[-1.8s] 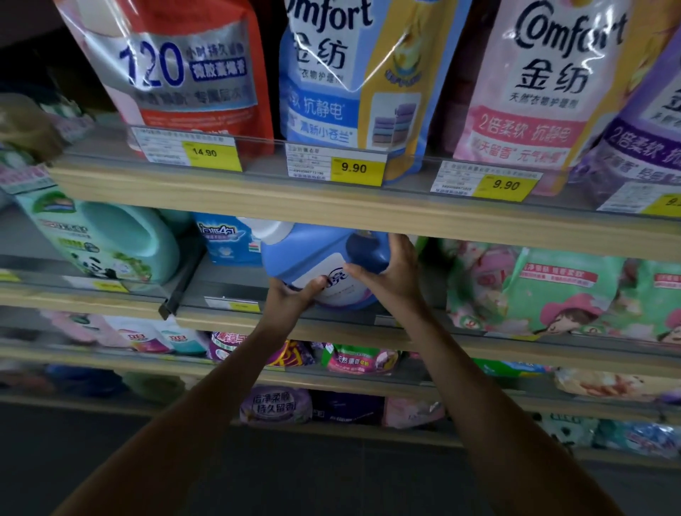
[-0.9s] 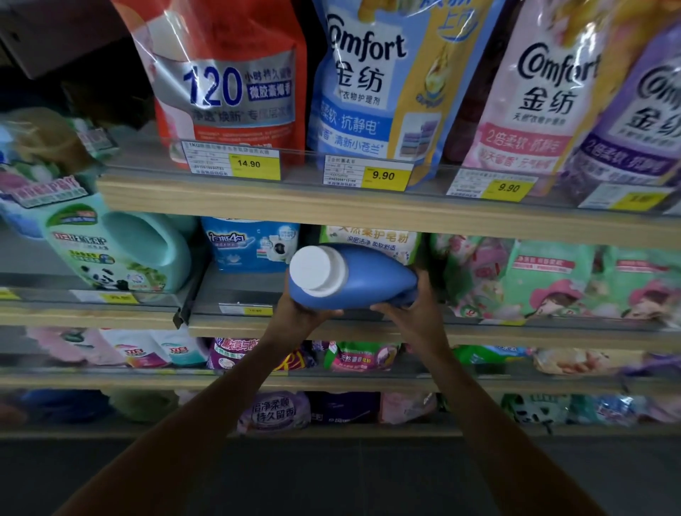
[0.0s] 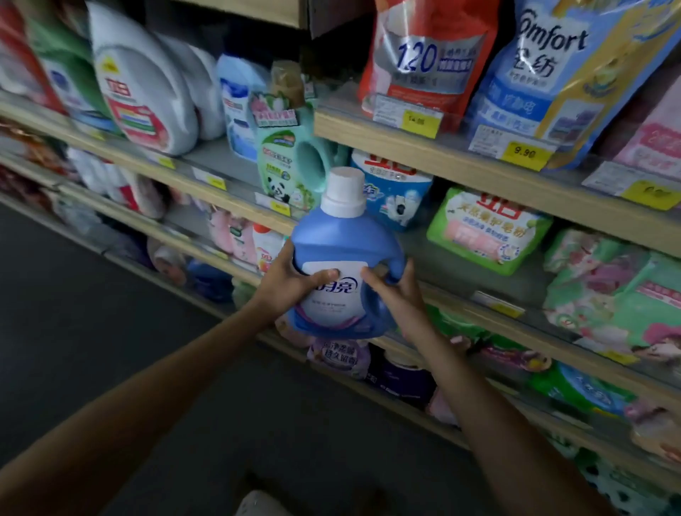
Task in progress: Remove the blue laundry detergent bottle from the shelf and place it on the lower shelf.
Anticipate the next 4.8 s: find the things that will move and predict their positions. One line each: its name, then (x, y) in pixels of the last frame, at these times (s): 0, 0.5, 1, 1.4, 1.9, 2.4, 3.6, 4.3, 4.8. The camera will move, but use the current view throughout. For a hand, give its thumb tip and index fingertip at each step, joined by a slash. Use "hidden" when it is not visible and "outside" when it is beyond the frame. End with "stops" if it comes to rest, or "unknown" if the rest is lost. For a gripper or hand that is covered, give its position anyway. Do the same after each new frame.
blue laundry detergent bottle: (343, 266) (164, 271) (99, 240) (98, 215) (104, 215) (126, 213) (164, 200) stops
left hand: (338, 272)/(315, 240) (170, 277)/(156, 256) (105, 246)/(95, 237) (101, 221)/(97, 221) (111, 225)/(110, 220) (135, 220)/(141, 221) (169, 213)/(173, 196) (158, 228)/(158, 216) (146, 224)/(150, 208)
right hand: (364, 273)/(385, 264) (201, 266)/(230, 256) (135, 239)/(175, 230) (126, 221)/(164, 220) (136, 228)/(162, 233) (149, 230)/(162, 232) (181, 219)/(203, 213) (169, 228)/(188, 229) (160, 225)/(181, 225)

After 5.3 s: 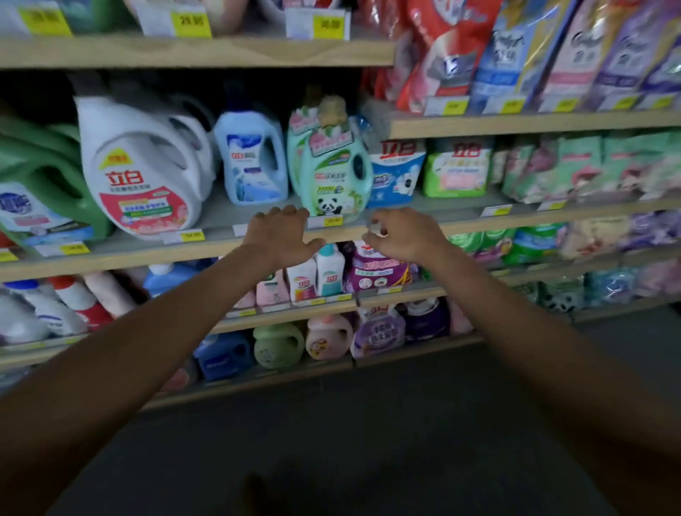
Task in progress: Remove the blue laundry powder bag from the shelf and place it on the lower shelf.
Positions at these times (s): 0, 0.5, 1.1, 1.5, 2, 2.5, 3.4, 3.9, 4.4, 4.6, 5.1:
left hand: (324, 239)/(305, 213) (497, 169)/(475, 136) (664, 89)/(645, 64) outside outside outside outside outside outside outside outside
right hand: (362, 233)/(369, 218) (535, 172)/(538, 155) outside outside outside outside outside outside outside outside outside

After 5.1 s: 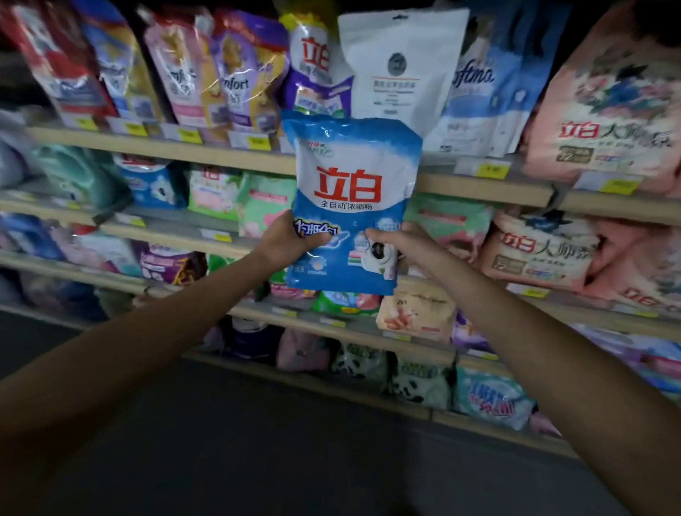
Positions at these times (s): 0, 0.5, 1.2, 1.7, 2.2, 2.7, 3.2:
blue laundry powder bag: (349, 205) (180, 248) (118, 209) (121, 185) (132, 186) stops
left hand: (329, 235)/(322, 218) (167, 281)/(162, 268) (108, 228)/(107, 227) (106, 191)/(107, 188) (118, 191)/(115, 181) (121, 188)/(119, 180) (120, 196)/(115, 197)
right hand: (364, 231)/(369, 241) (199, 265)/(208, 267) (131, 219)/(145, 229) (132, 186)/(142, 193) (146, 190)/(157, 194) (145, 188)/(153, 189) (140, 195)/(149, 196)

